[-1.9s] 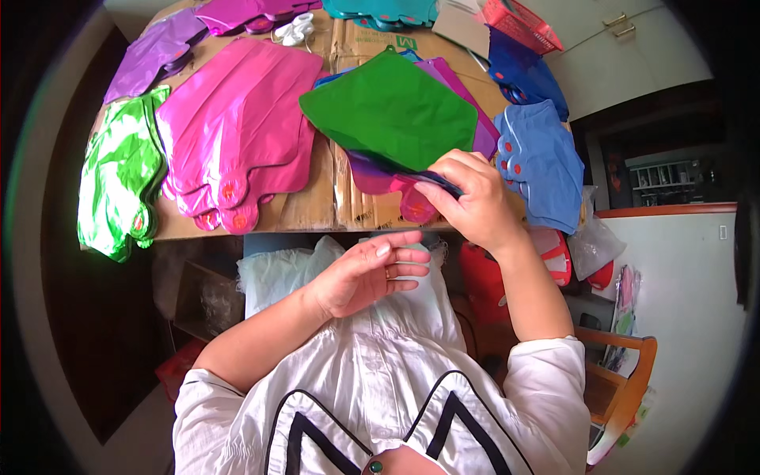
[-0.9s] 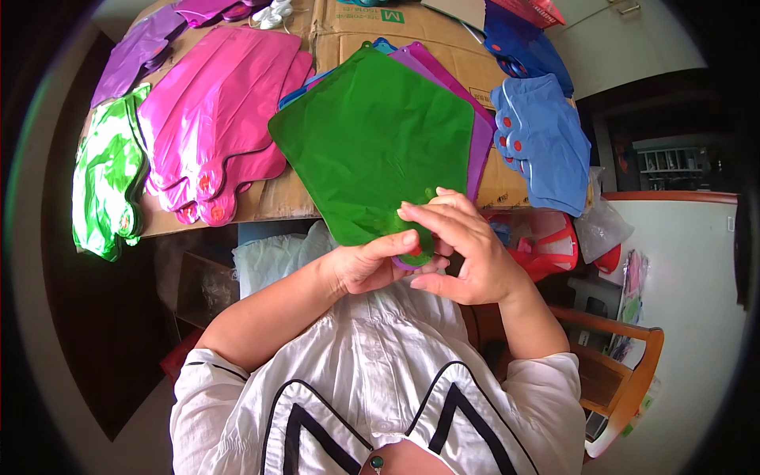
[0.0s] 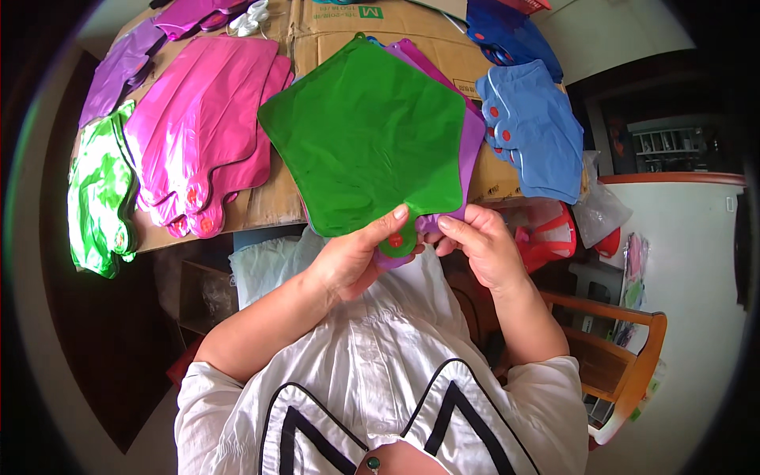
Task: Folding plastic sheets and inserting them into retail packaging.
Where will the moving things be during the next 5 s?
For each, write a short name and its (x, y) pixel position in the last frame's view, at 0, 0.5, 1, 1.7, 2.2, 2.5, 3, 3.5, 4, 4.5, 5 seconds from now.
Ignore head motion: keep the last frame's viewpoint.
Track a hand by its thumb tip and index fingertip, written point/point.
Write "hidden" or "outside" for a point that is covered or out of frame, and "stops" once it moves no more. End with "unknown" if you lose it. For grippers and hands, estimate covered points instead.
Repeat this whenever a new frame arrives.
stack of multicolored foil balloons with green top: (370, 140) (372, 148) (368, 151) (379, 155) (376, 154) (380, 158) (383, 167) (379, 161) stops
left hand: (397, 207)/(416, 215) (400, 227)/(408, 229) (398, 231)/(407, 224) (402, 244)/(416, 243) (400, 242)/(419, 240) (409, 249)/(418, 243) (415, 264)/(421, 265) (411, 262)/(422, 258) (388, 265)/(401, 257) (378, 244)/(411, 245) (397, 247)/(408, 252)
right hand: (444, 217)/(430, 216) (452, 211)/(439, 213) (434, 216)/(423, 218) (456, 197)/(443, 169) (453, 209)/(443, 172) (462, 208)/(451, 169) (433, 79)/(434, 73) (426, 93)/(430, 84) (492, 103)/(475, 134) (463, 132)/(444, 117) (469, 141)/(446, 124)

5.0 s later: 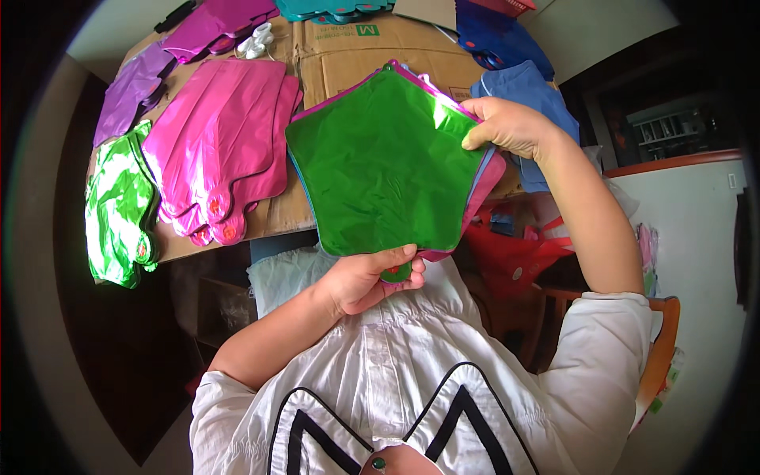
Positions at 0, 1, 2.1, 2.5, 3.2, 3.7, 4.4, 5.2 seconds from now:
stack of multicolored foil balloons with green top: (389, 166) (390, 168) (404, 162) stops
left hand: (408, 245)/(419, 250) (432, 246)/(440, 249) (430, 239)/(439, 245) (430, 236)/(437, 244) (416, 235)/(434, 239) (416, 236)/(428, 243) (418, 237)/(424, 242) (423, 243)/(428, 260)
right hand: (467, 143)/(446, 129) (385, 70)/(389, 76) (388, 69)/(396, 72) (387, 69)/(388, 74) (404, 76)/(387, 70) (405, 73)/(386, 71) (405, 79)/(384, 71) (394, 69)/(396, 79)

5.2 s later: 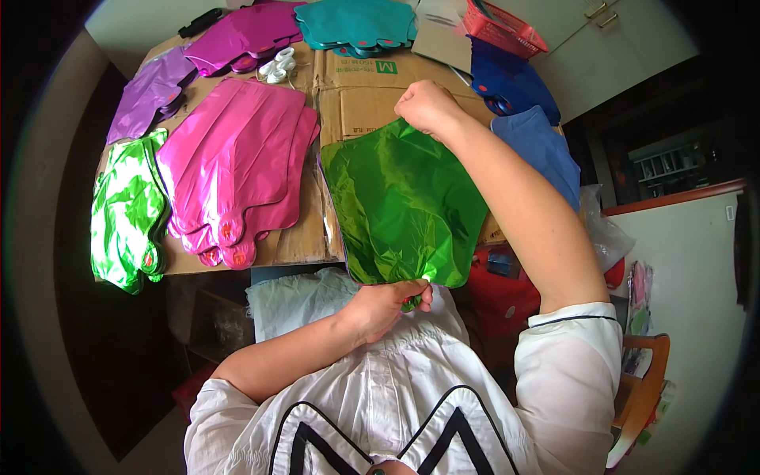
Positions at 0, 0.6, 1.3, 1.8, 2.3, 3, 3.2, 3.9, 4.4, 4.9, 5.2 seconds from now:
left hand: (422, 283)/(426, 300) (425, 281)/(432, 289) (410, 273)/(426, 282) (418, 267)/(429, 278) (421, 270)/(427, 280) (420, 273)/(418, 284) (420, 272)/(420, 282) (425, 273)/(427, 288) (425, 272)/(428, 290) stops
right hand: (407, 109)/(409, 119) (415, 113)/(401, 111) (417, 112)/(400, 110) (411, 109)/(397, 112) (414, 109)/(401, 108) (435, 134)/(433, 134) (431, 130)/(430, 131) (398, 105)/(410, 116) (408, 111)/(411, 117) (398, 105)/(407, 110) (419, 120)/(405, 108)

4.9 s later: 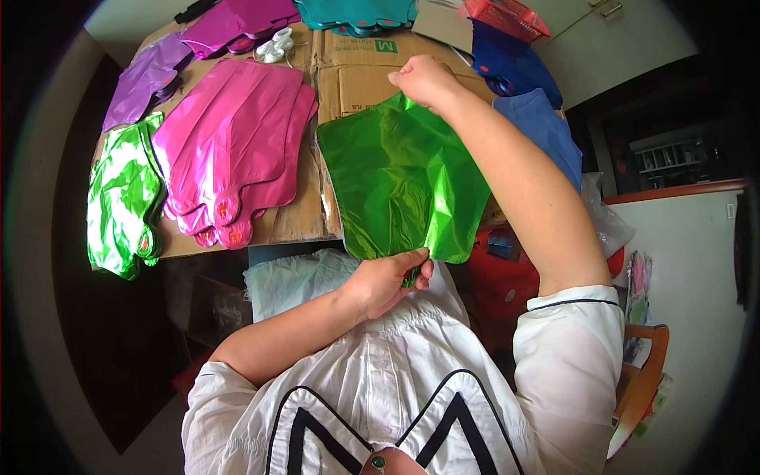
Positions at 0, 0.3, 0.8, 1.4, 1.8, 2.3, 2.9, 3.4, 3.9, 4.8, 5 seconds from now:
stack of multicolored foil balloons with green top: (404, 180) (409, 175) (408, 176) (406, 172) (411, 171) (408, 165) (417, 159) (393, 157) (402, 156) (407, 170) (406, 169)
left hand: (423, 249)/(426, 268) (420, 248)/(426, 263) (419, 250)/(429, 257) (426, 239)/(430, 253) (423, 241)/(426, 254) (420, 238)/(426, 248) (427, 233)/(432, 256) (422, 230)/(432, 242) (423, 224)/(431, 240) (426, 241)/(430, 255) (422, 240)/(427, 255)
right hand: (398, 83)/(407, 89) (419, 98)/(405, 86) (422, 100)/(406, 89) (418, 95)/(403, 86) (419, 93)/(404, 83) (416, 91)/(402, 81) (373, 109)/(359, 95) (343, 111)/(328, 113) (364, 116)/(346, 105) (374, 108)/(355, 111) (379, 107)/(365, 111)

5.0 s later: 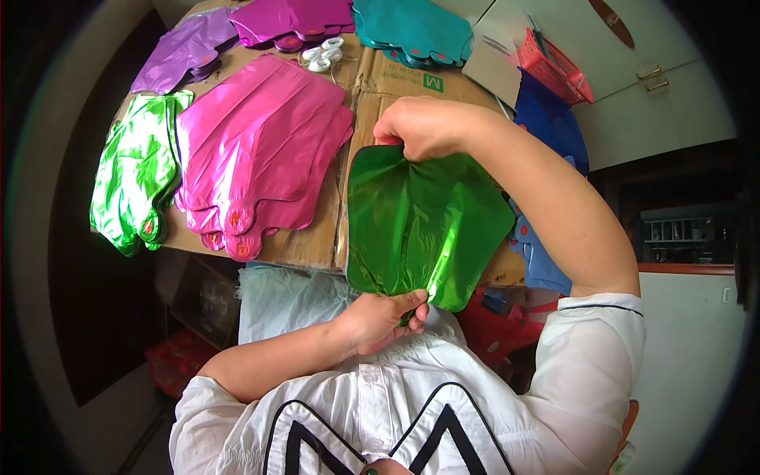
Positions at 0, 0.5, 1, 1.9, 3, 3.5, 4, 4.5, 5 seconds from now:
stack of multicolored foil balloons with green top: (425, 220) (425, 219) (428, 228) (426, 240) (443, 216) stops
left hand: (424, 291)/(425, 307) (424, 289)/(426, 304) (426, 289)/(427, 305) (426, 287)/(425, 304) (425, 291)/(423, 297) (425, 291)/(422, 295) (423, 290)/(422, 293) (424, 290)/(428, 291) (406, 234)/(433, 193)
right hand: (414, 150)/(399, 149) (379, 162)/(359, 162) (404, 183)/(409, 182) (382, 208)/(373, 203) (434, 234)/(432, 223) (434, 233)/(428, 222) (434, 228)/(423, 214) (434, 230)/(415, 212) (435, 238)/(418, 219)

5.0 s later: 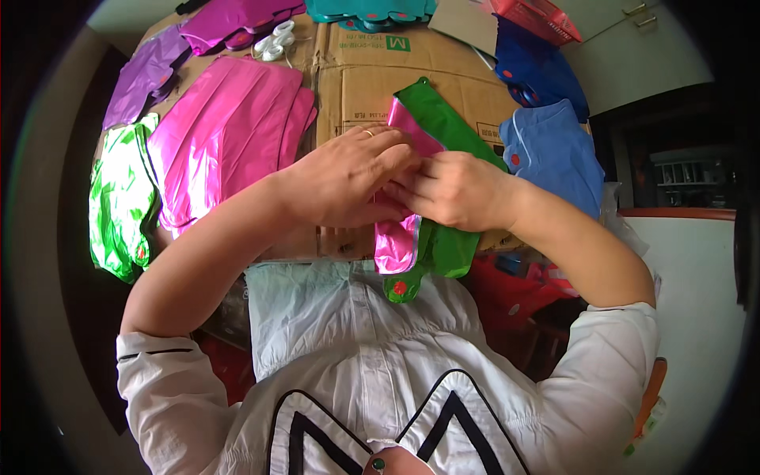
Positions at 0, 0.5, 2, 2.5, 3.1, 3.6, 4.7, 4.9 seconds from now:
stack of multicolored foil balloons with green top: (427, 185) (430, 184) (435, 185) (423, 165) stops
left hand: (390, 207)/(412, 159) (391, 232)/(407, 124) (385, 245)/(411, 144) unknown
right hand: (425, 206)/(404, 189) (442, 224)/(433, 189) (473, 257)/(447, 257) (462, 198)/(454, 196) (464, 203)/(456, 201) (480, 160)/(474, 168) (469, 170)/(477, 163) (471, 159)/(482, 166)

